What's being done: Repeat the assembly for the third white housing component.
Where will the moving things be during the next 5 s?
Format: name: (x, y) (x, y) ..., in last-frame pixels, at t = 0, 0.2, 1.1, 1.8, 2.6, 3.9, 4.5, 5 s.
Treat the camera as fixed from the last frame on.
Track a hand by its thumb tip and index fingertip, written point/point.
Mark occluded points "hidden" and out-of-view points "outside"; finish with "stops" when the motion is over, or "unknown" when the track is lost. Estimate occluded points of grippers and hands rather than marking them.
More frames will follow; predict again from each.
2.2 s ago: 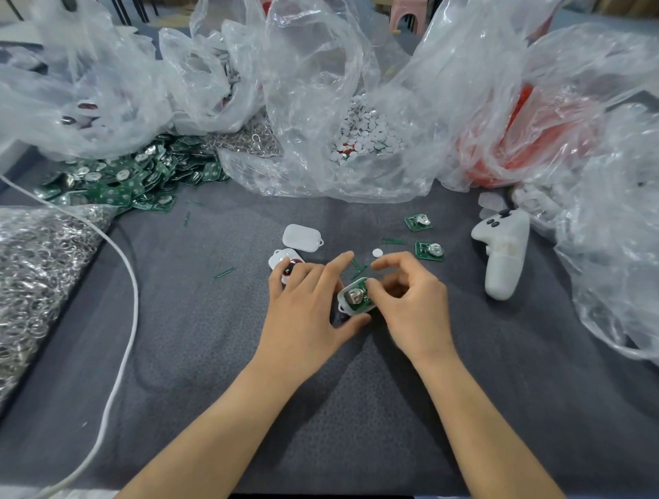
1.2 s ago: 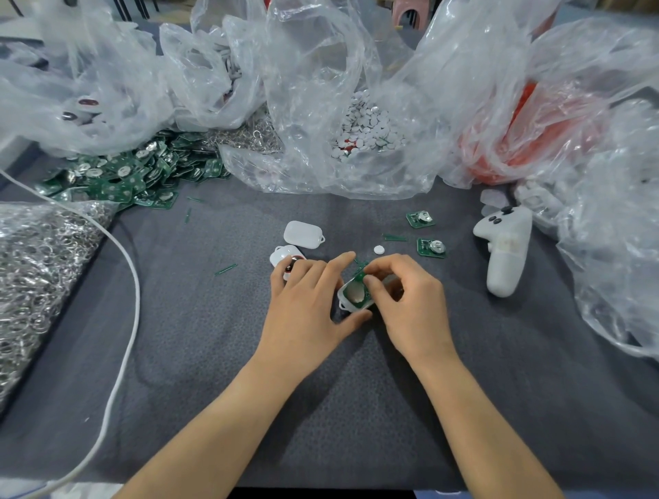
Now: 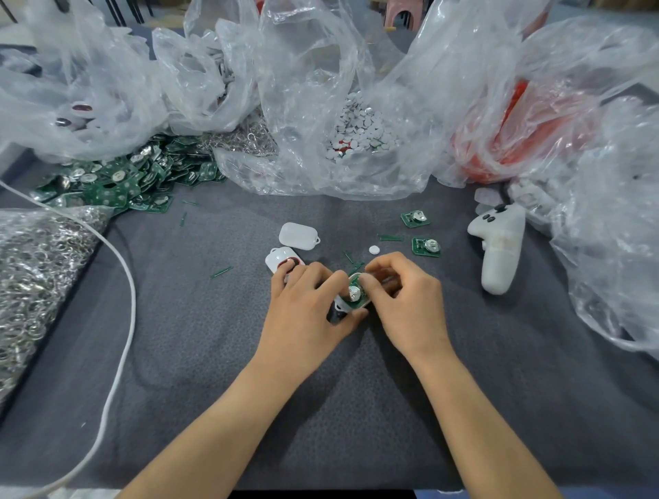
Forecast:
white housing shell with loop: (349, 297) (352, 281) (346, 277) (350, 279) (350, 282) (309, 275) (307, 272) (307, 270)
green circuit board with battery: (355, 291) (355, 278) (347, 277) (351, 279) (351, 281) (309, 272) stops
left hand: (361, 310)/(338, 299) (361, 299)/(340, 287) (342, 279)/(350, 268) (346, 283)/(353, 272) (348, 285)/(351, 279) (104, 101)/(105, 96) (261, 90)/(254, 57) (223, 100)/(225, 84)
right hand: (361, 276)/(365, 274) (368, 269)/(371, 260) (356, 274)/(356, 262) (352, 284)/(354, 277) (357, 279)/(353, 276) (311, 265)/(295, 255) stops

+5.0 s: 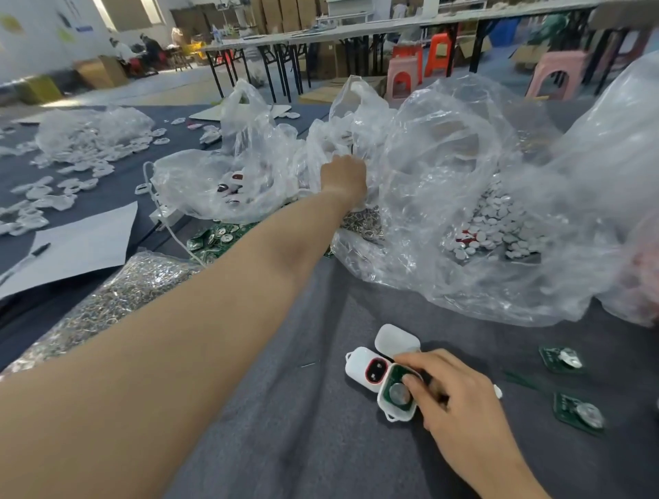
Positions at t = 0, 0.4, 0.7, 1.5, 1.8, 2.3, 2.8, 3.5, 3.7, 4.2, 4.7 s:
white housing shell with loop: (398, 393) (398, 392) (399, 393) (401, 394) (402, 395) (403, 397) (405, 409) (403, 438) (403, 438) (403, 438) (404, 426)
green circuit board with battery: (398, 390) (399, 388) (399, 390) (401, 391) (403, 391) (404, 393) (406, 405) (403, 430) (403, 430) (403, 430) (404, 422)
white back cover: hidden hidden hidden hidden hidden hidden (343, 242) (408, 382) (406, 378) (405, 377) (423, 373)
left hand: (348, 180)/(352, 164) (362, 180)/(361, 167) (358, 174)/(353, 159) (281, 158)/(309, 130) (296, 168)/(312, 150) (281, 168)/(304, 162) (337, 237)/(345, 230) (391, 378)/(394, 375) (389, 377)/(392, 370) (390, 390)/(400, 385) (430, 434)/(392, 389)
right hand: (406, 381)/(391, 369) (404, 381)/(390, 368) (406, 382)/(390, 370) (405, 379)/(392, 371) (407, 381)/(391, 372) (407, 378)/(393, 375) (410, 384)/(397, 381) (427, 389)/(414, 372) (430, 392)/(414, 374) (403, 410)/(414, 373) (416, 401)/(431, 349)

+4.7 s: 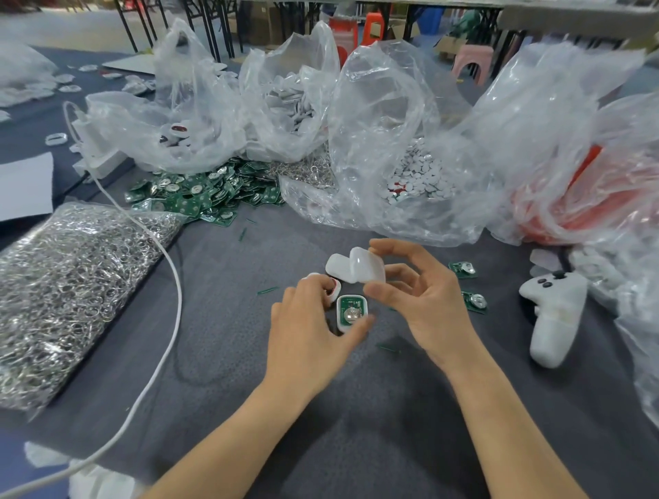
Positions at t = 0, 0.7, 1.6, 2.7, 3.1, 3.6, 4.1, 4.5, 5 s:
white housing shell with loop: (352, 314) (363, 328) (362, 331) (361, 332) (362, 335) (369, 337) (393, 313) (387, 318) (384, 310)
green circuit board with battery: (352, 312) (365, 327) hidden hidden hidden hidden hidden hidden hidden
white back cover: (367, 266) (381, 312) (370, 325) (369, 326) (369, 328) (374, 330) (395, 307) (389, 312) (385, 303)
left hand: (372, 319)/(342, 293) (358, 346)/(350, 291) (362, 341)/(369, 312) (361, 335)/(362, 313) (363, 338)/(359, 320) (370, 343)/(372, 323) (378, 298)/(393, 293) (375, 303)/(386, 301) (371, 299)/(382, 294)
right hand: (361, 289)/(373, 247) (378, 330)/(373, 298) (365, 340)/(358, 310) (363, 347)/(359, 313) (363, 350)/(362, 316) (378, 328)/(372, 307) (395, 310)/(400, 302) (390, 315)/(397, 309) (390, 302)/(388, 288)

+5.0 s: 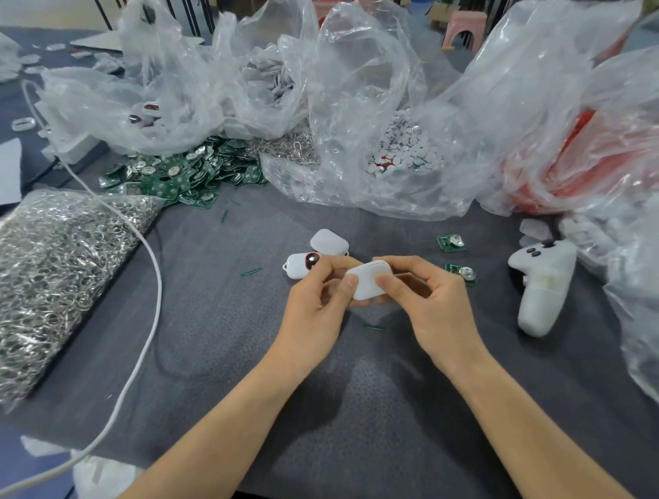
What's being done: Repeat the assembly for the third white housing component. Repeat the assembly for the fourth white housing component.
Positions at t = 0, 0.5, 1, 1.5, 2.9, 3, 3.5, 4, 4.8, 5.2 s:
white housing shell with loop: (369, 285) (358, 283) (361, 294) (360, 290) hidden hidden hidden hidden (342, 260) (342, 260)
white housing shell with openings: hidden hidden hidden hidden hidden hidden hidden hidden (458, 221) (387, 261)
left hand: (356, 275)/(366, 269) (355, 274)/(357, 269) (366, 278)/(382, 274) (351, 273)/(355, 272) (398, 269)/(395, 244) (397, 271)/(395, 246) (393, 272)/(392, 249) (393, 276)/(392, 256) (427, 282)/(403, 207) (385, 254)/(399, 252)
right hand: (375, 277)/(372, 263) (367, 285)/(367, 264) (369, 284)/(370, 284) (369, 278)/(367, 279) outside outside outside outside (480, 217)/(478, 204) (595, 145)/(572, 132)

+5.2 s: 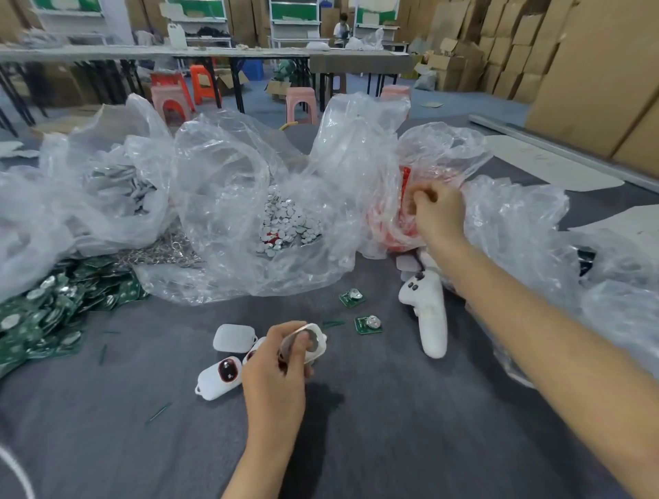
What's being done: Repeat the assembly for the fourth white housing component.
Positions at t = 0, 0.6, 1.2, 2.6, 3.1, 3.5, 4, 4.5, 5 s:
white housing shell with openings: (305, 344) (310, 350) (312, 336) (350, 425) (343, 425) stops
red plastic ring: hidden hidden hidden (372, 406) (360, 413) (347, 409) stops
left hand: (301, 336)/(312, 333) (307, 342)/(316, 337) (309, 333)/(316, 313) (359, 442)/(347, 371) (361, 443)/(343, 375) (364, 450)/(345, 370) (362, 451)/(343, 374) stops
right hand: (420, 201)/(403, 194) (393, 229)/(393, 227) (415, 206)/(415, 210) (371, 423)/(367, 408) (363, 434)/(359, 425) (342, 425)/(337, 402) (340, 419)/(335, 401) (339, 420)/(337, 400) (343, 419)/(342, 402)

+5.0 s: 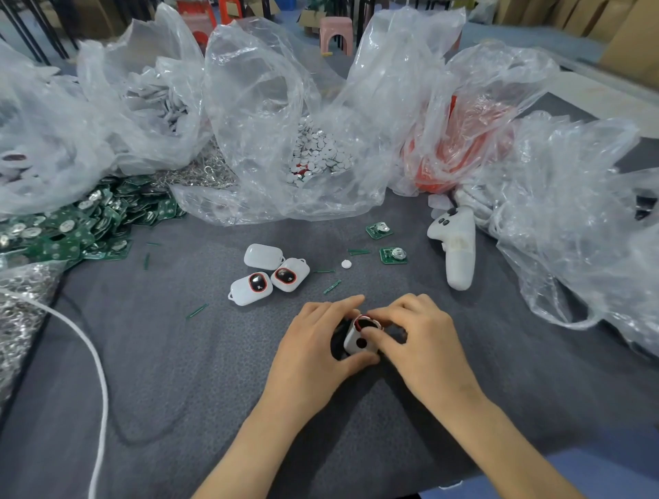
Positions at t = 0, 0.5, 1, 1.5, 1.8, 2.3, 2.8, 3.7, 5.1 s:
white housing shell with openings: (360, 336) (360, 337) (363, 338) (363, 340) (363, 340) (363, 345) (401, 304) (388, 282) (335, 297)
red plastic ring: (367, 323) (365, 324) (367, 328) (368, 327) (366, 327) (367, 333) (373, 314) (384, 279) (333, 286)
left hand: (380, 357)/(368, 294) (381, 360)/(368, 300) (377, 362)/(364, 336) (376, 362)/(370, 335) (374, 363)/(370, 336) (376, 370)/(363, 343) (418, 310)/(404, 309) (397, 279)/(403, 263) (319, 276)/(348, 271)
right hand: (362, 332)/(362, 317) (358, 330)/(360, 317) (370, 334)/(362, 318) (371, 335)/(371, 325) (371, 334)/(375, 323) (362, 324)/(367, 319) (508, 224)/(508, 222) (641, 242)/(642, 245) (363, 280)/(367, 272)

